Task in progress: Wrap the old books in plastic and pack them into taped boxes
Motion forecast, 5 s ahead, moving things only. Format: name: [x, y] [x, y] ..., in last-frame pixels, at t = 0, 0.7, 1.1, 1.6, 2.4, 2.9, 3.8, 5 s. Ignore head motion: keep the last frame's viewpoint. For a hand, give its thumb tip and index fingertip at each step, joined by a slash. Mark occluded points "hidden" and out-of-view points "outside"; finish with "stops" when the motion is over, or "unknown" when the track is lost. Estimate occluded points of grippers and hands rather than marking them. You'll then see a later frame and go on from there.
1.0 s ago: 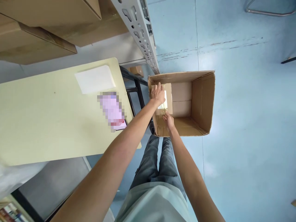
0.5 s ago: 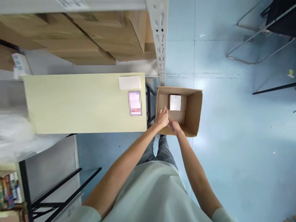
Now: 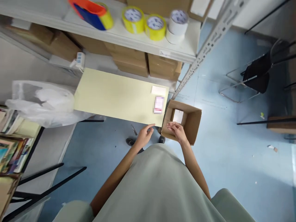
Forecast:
small pink picture book: [3, 151] [3, 151] [3, 151] [7, 161] [18, 151] outside [82, 89] [90, 88]
left hand: [153, 129]/[155, 125] outside/[10, 149] outside outside outside outside [28, 76]/[51, 85] [35, 79]/[59, 84]
right hand: [169, 123]/[169, 124] [7, 141]/[30, 140] outside outside outside outside [57, 86]/[73, 93] [58, 82]/[73, 85]

